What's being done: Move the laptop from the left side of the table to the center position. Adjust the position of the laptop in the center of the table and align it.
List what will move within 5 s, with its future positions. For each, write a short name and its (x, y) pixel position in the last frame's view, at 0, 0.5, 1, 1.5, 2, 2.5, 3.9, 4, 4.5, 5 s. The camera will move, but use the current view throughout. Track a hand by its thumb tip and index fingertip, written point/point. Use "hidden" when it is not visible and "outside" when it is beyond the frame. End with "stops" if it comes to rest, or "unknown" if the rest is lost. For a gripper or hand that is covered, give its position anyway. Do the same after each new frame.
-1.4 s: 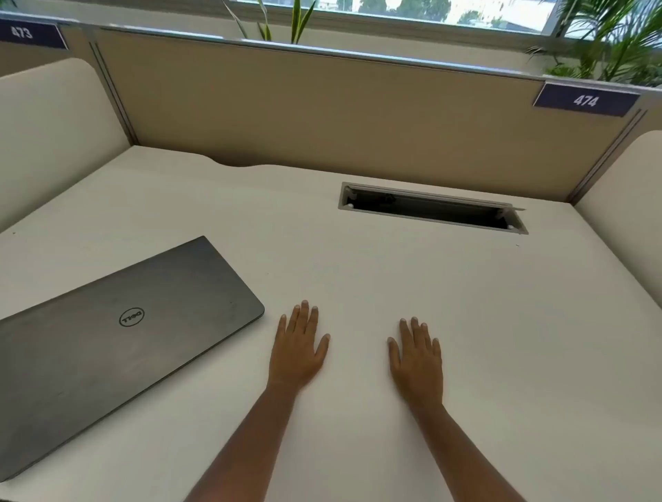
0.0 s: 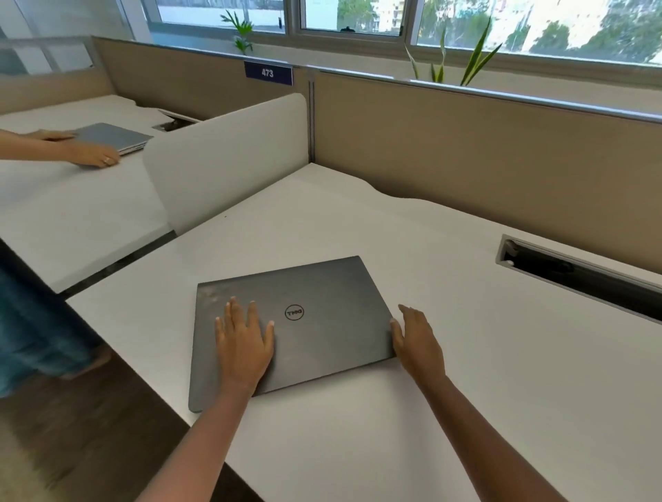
dark gray Dell laptop: (295, 324) (292, 321) (294, 321) (293, 323) (362, 322) (505, 339) (563, 353) (563, 353) (569, 353) (574, 349)
left hand: (268, 326)/(247, 307) (234, 320)/(205, 313) (221, 312)/(190, 328) (209, 308)/(192, 330) (277, 289)/(269, 313) (423, 274)/(401, 284) (470, 286)/(451, 294) (468, 288)/(453, 291) (469, 297)/(449, 299) (459, 302)/(453, 306)
right hand: (396, 319)/(401, 304) (380, 302)/(393, 297) (377, 293)/(381, 310) (367, 287)/(379, 312) (435, 309)/(454, 337) (601, 377)/(597, 415) outside outside outside outside

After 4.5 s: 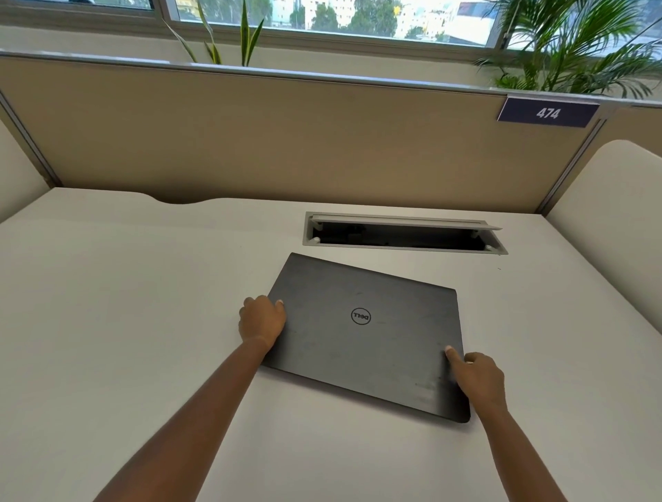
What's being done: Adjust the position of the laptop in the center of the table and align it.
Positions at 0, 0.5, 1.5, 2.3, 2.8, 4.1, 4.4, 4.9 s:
left hand: (277, 299)/(263, 308) (272, 307)/(265, 316) (273, 307)/(271, 321) (280, 318)/(257, 318) (275, 327)/(264, 334) (274, 325)/(276, 333) (270, 326)/(267, 333) (269, 326)/(262, 330)
right hand: (450, 345)/(456, 373) (449, 332)/(465, 346) (449, 325)/(458, 346) (447, 334)/(461, 346) (452, 347)/(462, 358) (456, 344)/(457, 355) (456, 344)/(458, 355) (458, 345)/(458, 369)

